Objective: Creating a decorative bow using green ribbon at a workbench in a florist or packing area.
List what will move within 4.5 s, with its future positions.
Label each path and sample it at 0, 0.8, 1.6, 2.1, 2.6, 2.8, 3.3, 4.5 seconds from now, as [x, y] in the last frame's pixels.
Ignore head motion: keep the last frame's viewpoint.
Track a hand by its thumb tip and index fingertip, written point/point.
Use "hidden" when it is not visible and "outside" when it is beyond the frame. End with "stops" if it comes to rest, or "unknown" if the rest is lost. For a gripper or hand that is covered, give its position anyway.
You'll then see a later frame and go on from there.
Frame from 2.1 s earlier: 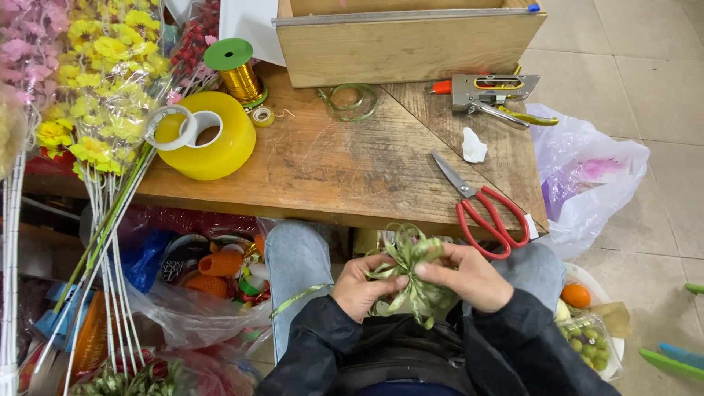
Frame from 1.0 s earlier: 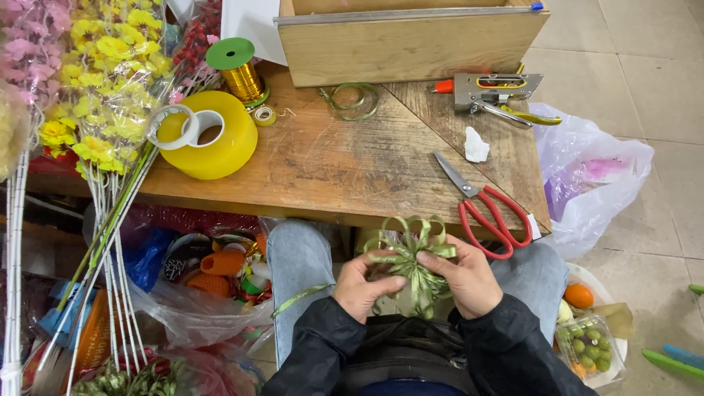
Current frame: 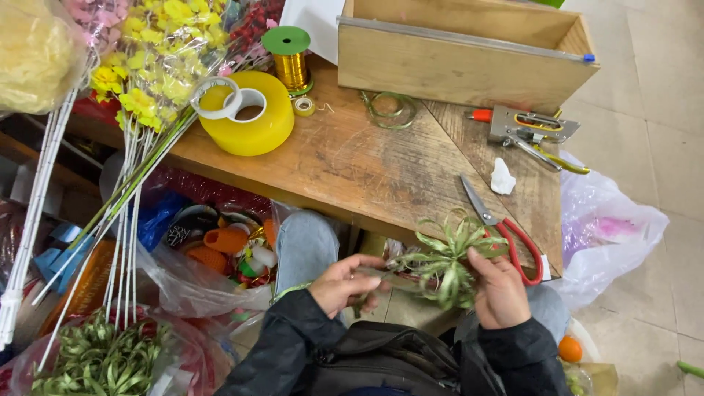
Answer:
green ribbon bow: [453, 260] [423, 199] [423, 199] [423, 199] [423, 199] [423, 199] [423, 199] [289, 243]
red-handled scissors: [497, 230] [489, 229] [464, 309] [449, 301] [446, 288] [446, 287] [487, 234] hidden
long green ribbon strand: [293, 290] [389, 259] [400, 255] [404, 253] [406, 251] [403, 252] [390, 258] [331, 273]
left hand: [377, 282]/[383, 264] [396, 247]/[402, 236] [406, 252]/[412, 226] [411, 251]/[412, 216] [411, 247]/[408, 215] [410, 247]/[407, 214] [401, 251]/[395, 214] [259, 283]/[244, 253]
right hand: [472, 252]/[468, 246] [493, 256]/[512, 233] [465, 322]/[449, 323] [453, 312]/[434, 310] [452, 298]/[424, 298] [453, 293]/[426, 303] [469, 248]/[489, 245] [331, 301]/[329, 312]

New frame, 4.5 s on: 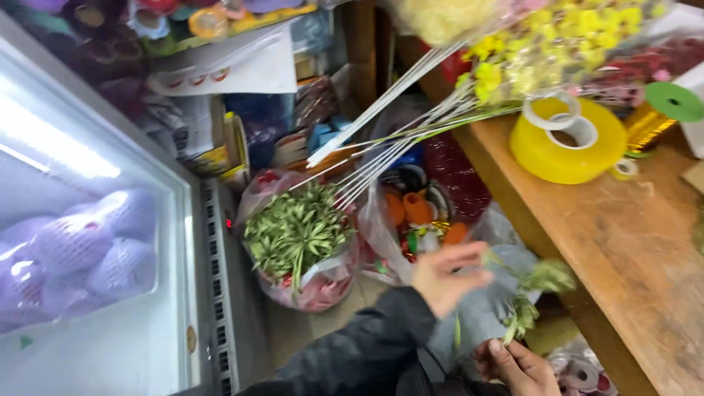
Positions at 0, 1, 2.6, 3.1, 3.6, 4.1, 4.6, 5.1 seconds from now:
long green ribbon strand: [515, 323] [463, 334] hidden hidden outside outside outside outside
left hand: [489, 282]/[489, 248] [219, 183]/[234, 172] unknown
right hand: [492, 345]/[479, 350] [457, 337]/[448, 350] unknown

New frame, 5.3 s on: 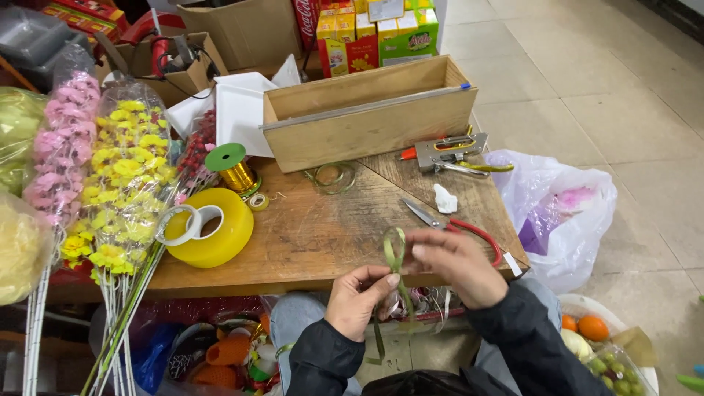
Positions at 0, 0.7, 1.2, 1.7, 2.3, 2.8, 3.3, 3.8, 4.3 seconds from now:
long green ribbon strand: [396, 264] [395, 275] [393, 276] [388, 272] [383, 275] stops
left hand: [393, 280]/[394, 276] [396, 279]/[389, 274] [395, 283]/[390, 281] [384, 279]/[389, 266] [381, 283]/[388, 268] [383, 283]/[387, 267] [383, 279]/[379, 268] [386, 286]/[382, 275] [385, 285]/[379, 277]
right hand: [414, 253]/[400, 239] [399, 260]/[408, 273] [394, 259]/[403, 266] [403, 271]/[396, 269] [391, 276]/[383, 279] [391, 275]/[386, 280] [397, 271]/[389, 273] [383, 260]/[375, 257] [380, 259]/[383, 262]

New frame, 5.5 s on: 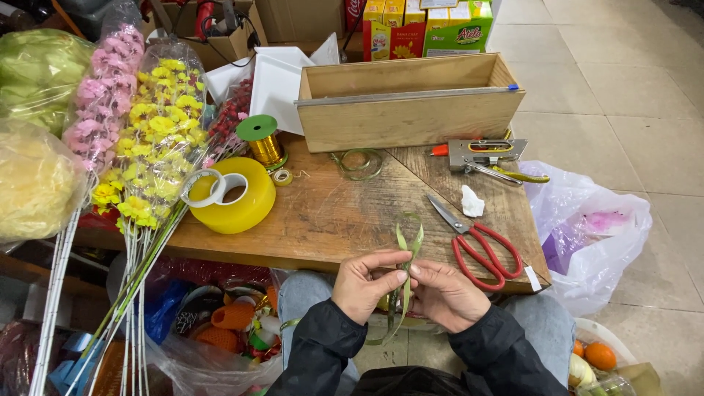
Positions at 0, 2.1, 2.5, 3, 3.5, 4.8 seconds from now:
long green ribbon strand: [408, 267] [437, 250] [407, 287] [403, 276] [401, 276] [453, 265]
left hand: [409, 277]/[411, 258] [370, 231]/[370, 223] [383, 290]/[381, 258] [394, 294]/[393, 263] [396, 293]/[393, 263] [407, 275]/[417, 265]

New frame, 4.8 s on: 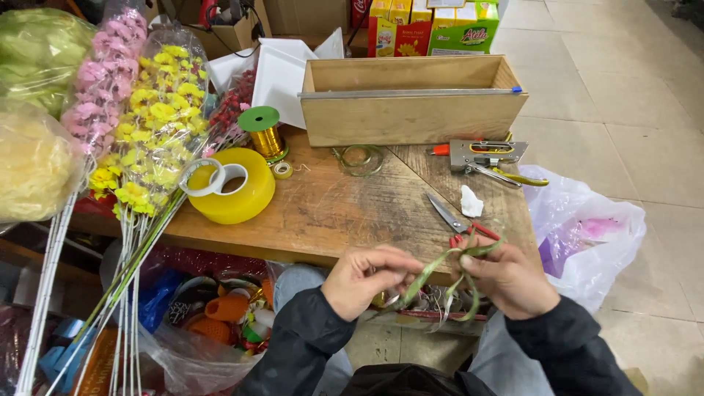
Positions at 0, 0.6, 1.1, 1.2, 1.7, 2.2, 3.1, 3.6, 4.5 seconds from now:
long green ribbon strand: [453, 270] [480, 251] [422, 271] [420, 271] [415, 272] [416, 272] [444, 263] [486, 274] [422, 281]
left hand: [408, 278]/[418, 269] [418, 307]/[426, 287] [407, 291]/[410, 252] [406, 290]/[408, 253] [407, 284]/[408, 250] [406, 283]/[410, 251] [387, 292]/[391, 281] [382, 171]/[392, 162] [395, 290]/[397, 268]
right hand: [462, 261]/[460, 255] [484, 245]/[477, 240] [422, 273]/[417, 278] [418, 276]/[412, 283] [412, 275]/[403, 279] [410, 274]/[407, 256] [443, 257]/[439, 256] [477, 271]/[487, 267] [419, 280]/[417, 277]

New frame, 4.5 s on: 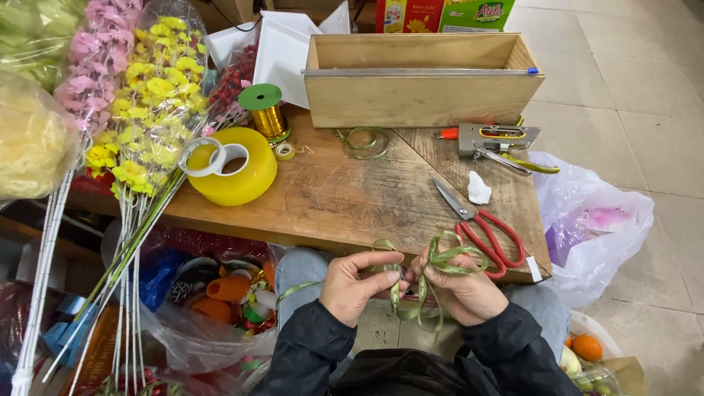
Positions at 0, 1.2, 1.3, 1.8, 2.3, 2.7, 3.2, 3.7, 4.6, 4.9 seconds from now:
long green ribbon strand: [426, 268] [411, 275] [411, 275] [409, 274] [428, 270] [479, 258] [550, 224] [417, 255] [406, 264] [407, 264]
left hand: [398, 278]/[400, 255] [404, 290]/[401, 254] [404, 289]/[401, 253] [403, 287]/[400, 251] [397, 276]/[388, 246] [413, 268]/[420, 248] [409, 230]/[425, 204] [373, 267]/[378, 246] [392, 286]/[389, 246] [392, 286]/[390, 248]
right hand: [423, 268]/[421, 265] [407, 272]/[400, 266] [406, 272]/[400, 265] [407, 270]/[402, 262] [457, 254]/[436, 242] [526, 240]/[485, 231] [540, 230]/[529, 216] [409, 258]/[404, 249] [402, 265]/[395, 250] [399, 267]/[398, 250]

